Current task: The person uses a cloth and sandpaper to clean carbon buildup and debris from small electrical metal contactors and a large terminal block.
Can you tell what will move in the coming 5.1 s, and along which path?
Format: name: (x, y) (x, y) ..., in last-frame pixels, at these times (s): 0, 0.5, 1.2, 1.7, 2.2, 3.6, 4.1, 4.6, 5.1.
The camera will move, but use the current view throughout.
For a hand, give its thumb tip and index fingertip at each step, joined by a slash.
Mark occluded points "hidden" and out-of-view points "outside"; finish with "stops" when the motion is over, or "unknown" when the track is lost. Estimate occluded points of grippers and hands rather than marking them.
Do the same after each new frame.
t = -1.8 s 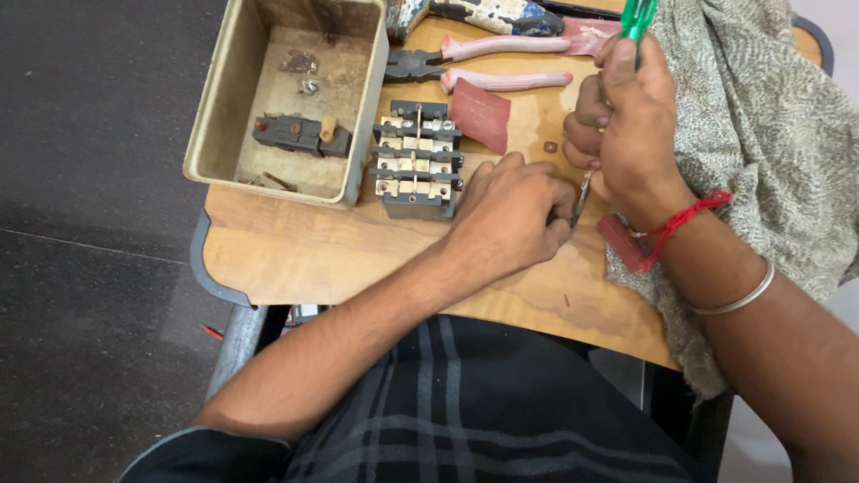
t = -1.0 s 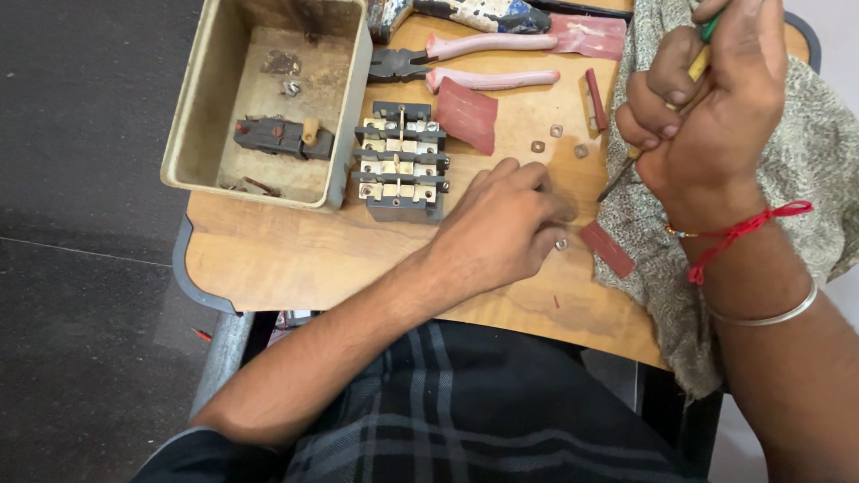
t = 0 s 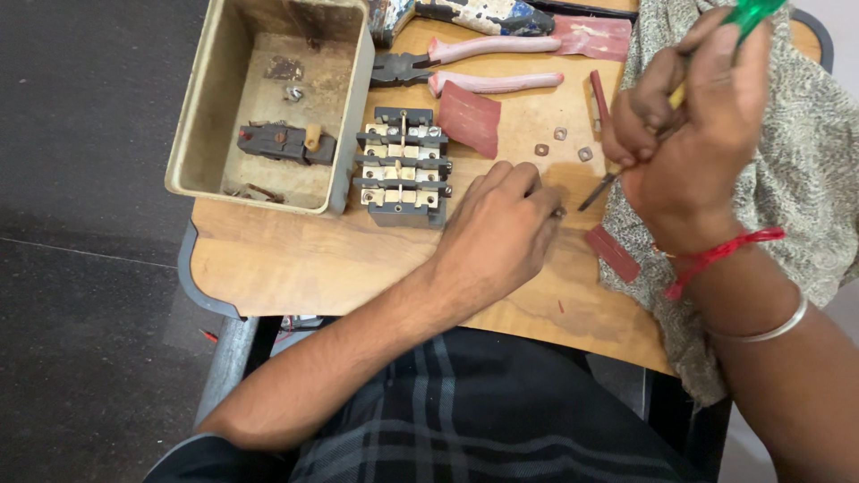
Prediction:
green-handled screwdriver with yellow shaft: (682, 94) (671, 110) (669, 129) (725, 207) (849, 184) (562, 211) (506, 217) (578, 196) (643, 152)
small square metal washer: (558, 212) (560, 221) (566, 216) (568, 217) hidden hidden (586, 155) hidden hidden
left hand: (553, 219)/(557, 202) (553, 227)/(567, 209) (559, 221)/(556, 212) (559, 230)/(558, 215) (587, 182)/(593, 185) (597, 213)/(595, 208) (549, 160)/(548, 147) (551, 102)/(559, 97) (579, 205)/(553, 134)
right hand: (734, 29)/(679, 72) (701, 35)/(679, 66) (698, 54)/(692, 97) (831, 178)/(782, 225) (668, 246)/(712, 220) (663, 123)/(647, 131) (596, 159)/(588, 144) (590, 232)/(613, 137) (619, 174)/(619, 142)

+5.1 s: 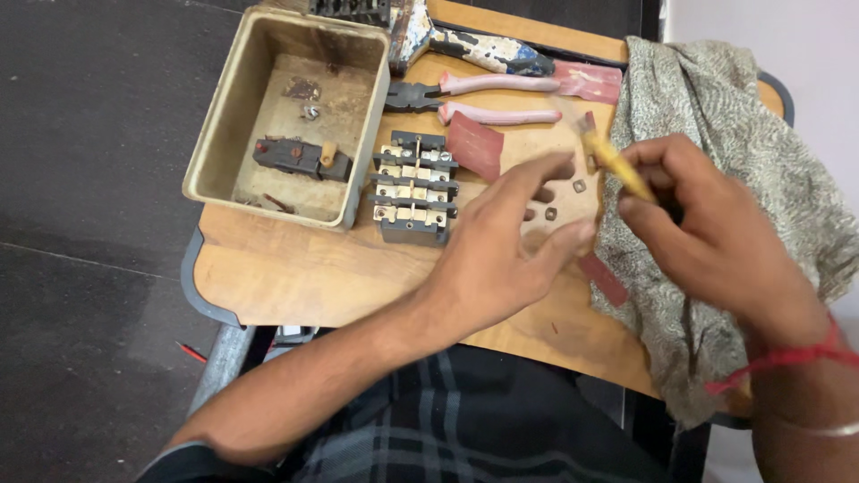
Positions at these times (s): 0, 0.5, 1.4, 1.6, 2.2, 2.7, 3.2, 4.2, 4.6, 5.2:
green-handled screwdriver with yellow shaft: (639, 185) (581, 188) (674, 131) (715, 119) (685, 109) (746, 107) (753, 132) outside (834, 50) (830, 43)
pink-handled pliers: (460, 98) (460, 98) (504, 99) (572, 64) (642, 128) (690, 84) (626, 135) (619, 186) stops
small square metal washer: hidden hidden hidden hidden hidden hidden hidden (719, 128) (714, 152) (721, 154)
left hand: (584, 231)/(562, 164) (459, 36)/(451, 23) (507, 135)/(520, 88) (562, 118)/(596, 42) (630, 221)/(678, 216) (676, 178)/(638, 139) (668, 147)/(668, 129) (674, 226)/(663, 212) (674, 226)/(668, 205) (666, 225)/(683, 195)
right hand: (617, 204)/(617, 174) (551, 210)/(561, 216) (649, 137)/(649, 142) (705, 112)/(684, 117) (690, 121)/(646, 117) (725, 103)/(698, 78) (728, 122)/(708, 123) (760, 122)/(727, 115) (746, 128)/(759, 93) (759, 132)/(779, 56)

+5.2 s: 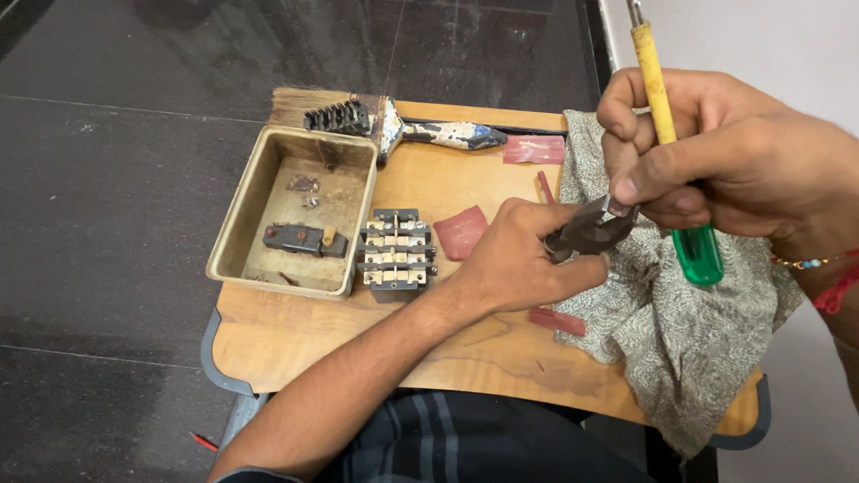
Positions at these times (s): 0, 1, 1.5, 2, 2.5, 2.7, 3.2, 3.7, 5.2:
green-handled screwdriver with yellow shaft: (664, 129) (666, 136) (673, 138) (697, 196) (685, 190) (688, 182) (765, 181) (756, 253) hidden
pink-handled pliers: (564, 239) (565, 245) (568, 244) (573, 241) (585, 242) (586, 238) (569, 248) (547, 267) (549, 254)
small square metal washer: (616, 208) (619, 217) (624, 217) (625, 216) (624, 218) (627, 201) (677, 189) (623, 240) (622, 232)
left hand: (599, 265)/(609, 240) (599, 270)/(604, 251) (599, 268)/(607, 245) (603, 270)/(613, 241) (621, 277)/(577, 213) (595, 274)/(560, 209) (530, 307)/(534, 230) (551, 316)/(542, 261) (542, 262)/(534, 248)
right hand: (638, 190)/(636, 139) (640, 195)/(647, 152) (629, 195)/(626, 161) (627, 268)/(590, 197) (620, 275)/(579, 219) (614, 258)/(579, 200) (720, 209)/(701, 193) (735, 265)/(728, 235) (634, 251)/(672, 233)

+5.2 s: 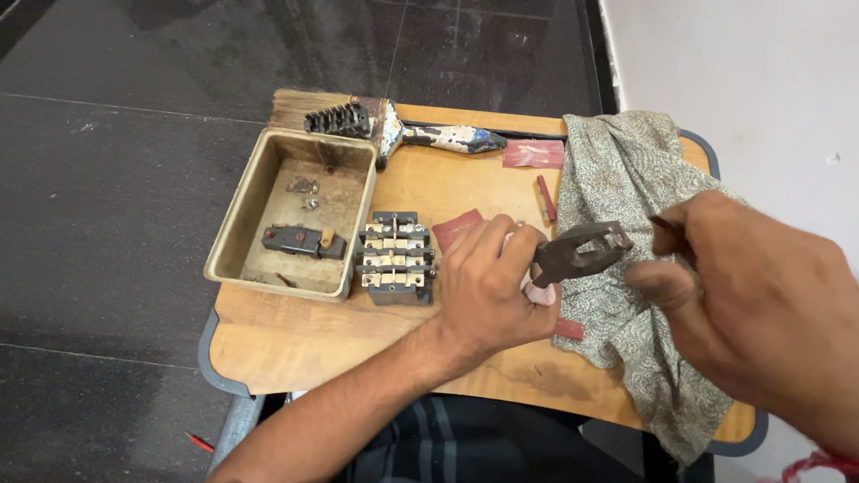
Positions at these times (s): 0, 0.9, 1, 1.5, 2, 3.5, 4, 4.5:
small square metal washer: (621, 240) hidden hidden hidden (640, 247) (648, 248) (646, 252) (649, 243)
left hand: (541, 268)/(533, 255) (564, 270)/(541, 246) (565, 271)/(542, 247) (565, 268)/(544, 246) (564, 267)/(543, 248) (573, 292)/(547, 248) (559, 278)/(543, 251) (568, 286)/(545, 250)
right hand: (633, 260)/(670, 242) (619, 248)/(676, 272) (622, 254)/(677, 275) (628, 253)/(687, 281) (624, 263)/(688, 282) (638, 267)/(693, 286) (628, 279)/(695, 288) (632, 260)/(687, 279)

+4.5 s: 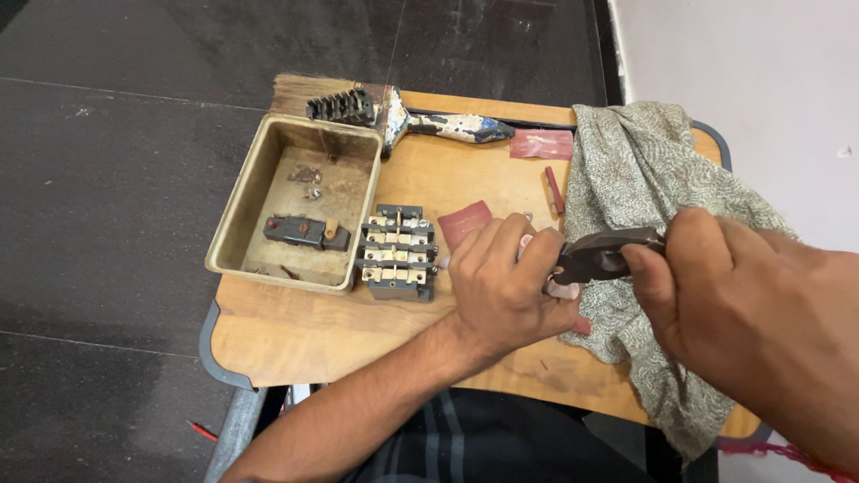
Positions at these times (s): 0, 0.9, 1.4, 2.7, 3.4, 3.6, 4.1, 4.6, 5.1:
green-handled screwdriver with yellow shaft: hidden hidden (763, 249) (684, 259) (707, 237) (732, 252) (711, 284) (672, 321) (662, 330)
pink-handled pliers: (568, 263) (560, 255) (563, 252) (471, 138) (468, 166) stops
small square metal washer: (659, 239) (657, 239) hidden hidden hidden hidden hidden (528, 265) (531, 267)
left hand: (574, 281)/(552, 245) (553, 270)/(549, 241) (568, 270)/(554, 233) (477, 145)/(488, 117) (574, 206)/(551, 211) (584, 252)/(562, 242) (528, 282)/(527, 277) (516, 275)/(519, 267) (530, 277)/(521, 270)
right hand: (641, 256)/(698, 276) (636, 262)/(708, 278) (648, 217)/(689, 237) (571, 239)/(568, 216) (585, 220)/(593, 206) (595, 232)/(589, 218) (589, 254)/(606, 239) (594, 296)/(582, 274) (579, 302)/(561, 283)

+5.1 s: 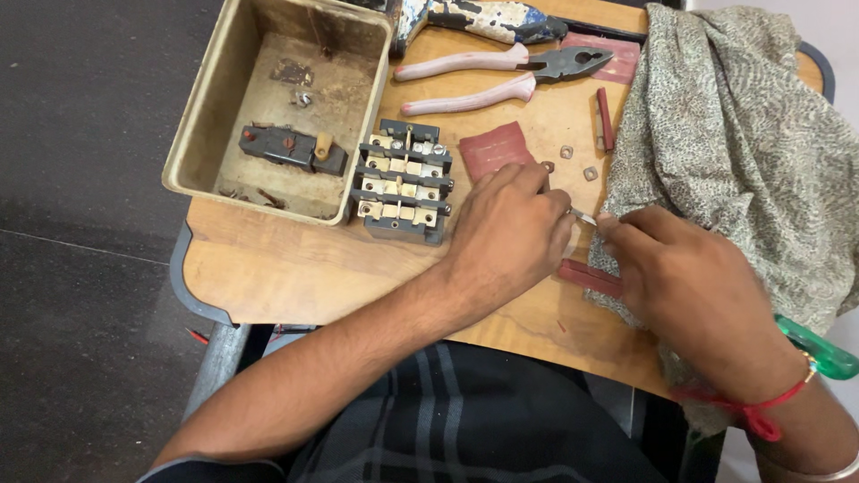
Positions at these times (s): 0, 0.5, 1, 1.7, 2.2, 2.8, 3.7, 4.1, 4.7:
green-handled screwdriver with yellow shaft: (725, 298) (719, 291) (719, 304) (723, 289) (718, 299) (720, 256) hidden hidden hidden
small square metal washer: (569, 211) hidden hidden hidden hidden hidden (642, 228) (643, 227) (642, 216)
small brownish square washer: (548, 166) hidden hidden hidden hidden hidden hidden hidden (631, 216)
left hand: (567, 222)/(556, 213) (569, 219)/(558, 216) (565, 218)/(556, 219) (564, 217)/(557, 220) (563, 215)/(556, 217) (563, 209)/(555, 213) (619, 234)/(628, 234) (609, 228)/(633, 229) (600, 214)/(622, 211)
right hand: (623, 256)/(603, 231) (616, 246)/(601, 220) (612, 244)/(603, 228) (613, 232)/(602, 229) (613, 236)/(607, 237) (611, 220)/(601, 213) (648, 239)/(662, 213) (648, 241)/(662, 206) (651, 231)/(713, 189)

